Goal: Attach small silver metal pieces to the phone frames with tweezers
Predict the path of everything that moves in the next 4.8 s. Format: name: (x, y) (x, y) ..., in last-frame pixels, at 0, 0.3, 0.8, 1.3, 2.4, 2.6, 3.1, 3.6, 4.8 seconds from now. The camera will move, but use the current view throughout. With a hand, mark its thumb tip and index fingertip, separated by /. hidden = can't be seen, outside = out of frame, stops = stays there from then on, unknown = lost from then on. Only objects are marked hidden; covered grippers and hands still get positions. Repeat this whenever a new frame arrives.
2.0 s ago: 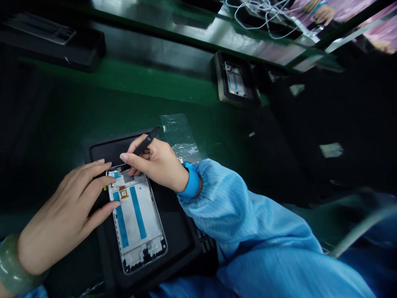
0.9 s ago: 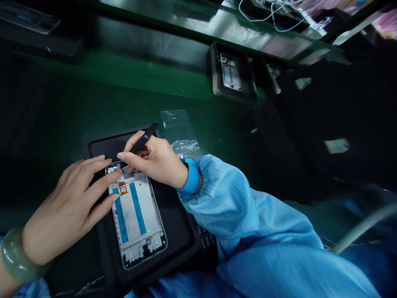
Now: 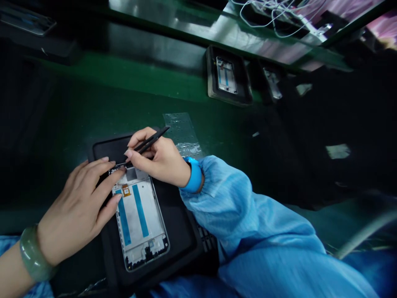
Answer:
black tweezers: (146, 144) (144, 147) (147, 146) (140, 151) (128, 168) (150, 130) (171, 63) (220, 82) (224, 153)
black tray with phone frame: (146, 212) (146, 212) (146, 212) (146, 212) (146, 212) (146, 212) (124, 74) (80, 33) (80, 33)
black tray with phone frame: (228, 76) (228, 76) (228, 76) (228, 76) (228, 76) (228, 76) (228, 76) (222, 56) (131, 210)
left hand: (116, 195)/(123, 171) (116, 195)/(123, 171) (116, 196)/(123, 171) (117, 195)/(123, 170) (116, 194)/(120, 172) (117, 192)/(125, 171) (108, 191)/(110, 164) (107, 189)/(109, 163) (187, 228)/(191, 194)
right hand: (126, 153)/(130, 147) (125, 154)/(127, 151) (123, 156)/(127, 153) (119, 160)/(122, 157) (121, 160)/(120, 162) (141, 135)/(134, 130) (166, 69)/(170, 74) (209, 96)/(208, 89) (209, 152)/(206, 153)

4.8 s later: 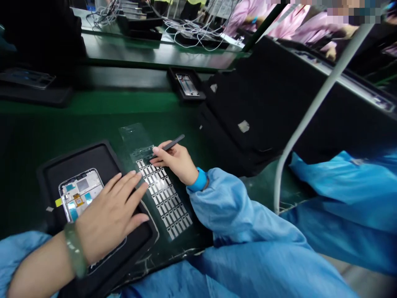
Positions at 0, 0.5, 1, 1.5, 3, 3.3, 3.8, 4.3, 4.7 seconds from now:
black tweezers: (166, 147) (159, 149) (158, 149) (160, 150) (171, 150) (169, 148) (179, 135) (176, 127) (136, 141)
black tray with phone frame: (96, 217) (96, 217) (96, 217) (96, 217) (96, 217) (96, 217) (96, 217) (96, 217) (106, 214)
clear sheet of silver metal pieces: (159, 186) (159, 186) (159, 186) (159, 186) (158, 188) (156, 185) (154, 172) (140, 144) (140, 144)
small silver metal piece: hidden hidden hidden hidden hidden hidden (153, 146) (150, 135) (104, 159)
left hand: (145, 214)/(146, 185) (153, 204)/(152, 186) (153, 204)/(150, 186) (149, 176)/(143, 158) (145, 169)/(146, 174) (147, 169)/(150, 161) (151, 164)/(140, 138) (147, 161)/(146, 150) (112, 165)/(111, 172)
right hand: (152, 148)/(157, 151) (144, 151)/(150, 153) (143, 152)/(148, 154) (144, 152)/(150, 154) (155, 149)/(160, 151) (157, 145)/(158, 146) (165, 131)/(165, 133) (165, 119)/(162, 120) (113, 147)/(113, 143)

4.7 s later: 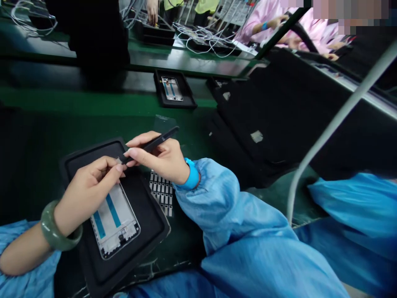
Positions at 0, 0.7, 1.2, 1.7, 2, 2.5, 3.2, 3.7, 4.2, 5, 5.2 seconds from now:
black tweezers: (151, 145) (106, 144) (108, 149) (108, 149) (108, 149) (107, 150) (107, 149) (106, 152) (103, 139) (105, 152) (103, 152)
small silver metal piece: (119, 161) (85, 168) (81, 173) (81, 174) (81, 173) (84, 173) (84, 172) (85, 174) hidden hidden hidden
left hand: (125, 166)/(123, 173) (91, 199)/(86, 182) (93, 199)/(89, 182) (93, 199)/(89, 181) (93, 200)/(90, 181) (92, 199)/(95, 180) (92, 199)/(92, 181) (91, 196)/(95, 179) (95, 194)/(95, 176) stops
right hand: (130, 150)/(128, 145) (85, 152)/(93, 151) (85, 159)/(94, 158) (85, 159)/(93, 158) (85, 159)/(94, 158) (86, 160)/(93, 159) (85, 158)/(94, 159) (88, 164)/(91, 161) (82, 144)/(91, 142) (89, 162)/(87, 155) (87, 162)/(86, 155)

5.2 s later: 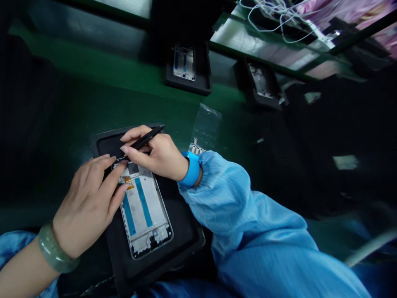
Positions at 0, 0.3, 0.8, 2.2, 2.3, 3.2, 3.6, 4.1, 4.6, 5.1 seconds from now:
black tweezers: (143, 141) (144, 140) (139, 141) (144, 143) (147, 138) (146, 144) (144, 147) (141, 153) (144, 145) (140, 143)
left hand: (123, 185)/(125, 163) (122, 185)/(125, 163) (124, 187)/(124, 165) (126, 193)/(124, 165) stops
right hand: (124, 150)/(122, 140) (125, 148)/(122, 139) (123, 148)/(117, 141) (125, 148)/(125, 146) (125, 146)/(126, 145) (123, 153)/(123, 148) (122, 157)/(122, 152) (120, 162)/(120, 156) (126, 151)/(124, 148) (122, 151)/(122, 147)

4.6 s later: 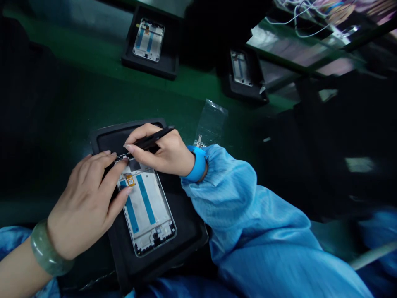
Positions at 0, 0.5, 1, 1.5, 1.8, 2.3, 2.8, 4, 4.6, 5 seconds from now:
black tweezers: (149, 141) (144, 138) (143, 142) (147, 141) (149, 141) (150, 144) (148, 160) (148, 144) (153, 149) (239, 51)
black tray with phone frame: (243, 71) (243, 71) (243, 71) (243, 71) (243, 71) (243, 71) (243, 71) (243, 71) (243, 71) (214, 50)
left hand: (126, 189)/(125, 162) (126, 189)/(125, 162) (126, 188)/(125, 163) (126, 189)/(124, 163) (125, 187)/(124, 163) (125, 187)/(125, 161) (125, 187)/(124, 161) (124, 187)/(125, 162) (108, 174)/(113, 168) (119, 93)/(113, 68)
right hand: (129, 147)/(127, 144) (125, 146)/(125, 142) (125, 149)/(124, 145) (127, 147)/(125, 145) (129, 147)/(127, 145) (129, 151)/(127, 148) (127, 161)/(125, 158) (126, 153)/(126, 149) (128, 158)/(129, 153) (224, 61)/(228, 63)

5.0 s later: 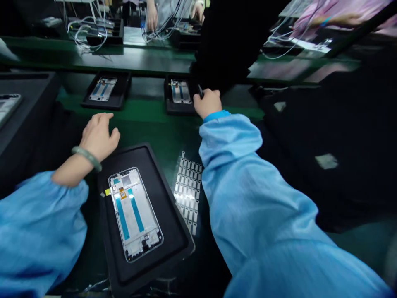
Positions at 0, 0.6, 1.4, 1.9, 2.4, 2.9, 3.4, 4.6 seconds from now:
black tweezers: (201, 91) (208, 94) (53, 29) (58, 256) (111, 190) (137, 158) (137, 164) (139, 174)
black tray with phone frame: (107, 90) (107, 87) outside hidden hidden hidden hidden hidden
black tray with phone frame: (182, 94) (184, 93) hidden outside outside hidden hidden hidden
left hand: (116, 131)/(112, 116) (125, 108)/(123, 100) outside (81, 189)/(85, 175) (94, 185)/(96, 178) (123, 200)/(120, 185) stops
right hand: (192, 98)/(197, 98) (201, 101)/(201, 105) (11, 42)/(51, 61) (60, 226)/(54, 218) (72, 244)/(90, 223) (118, 167)/(125, 162) (121, 175)/(123, 168) (123, 180)/(124, 178)

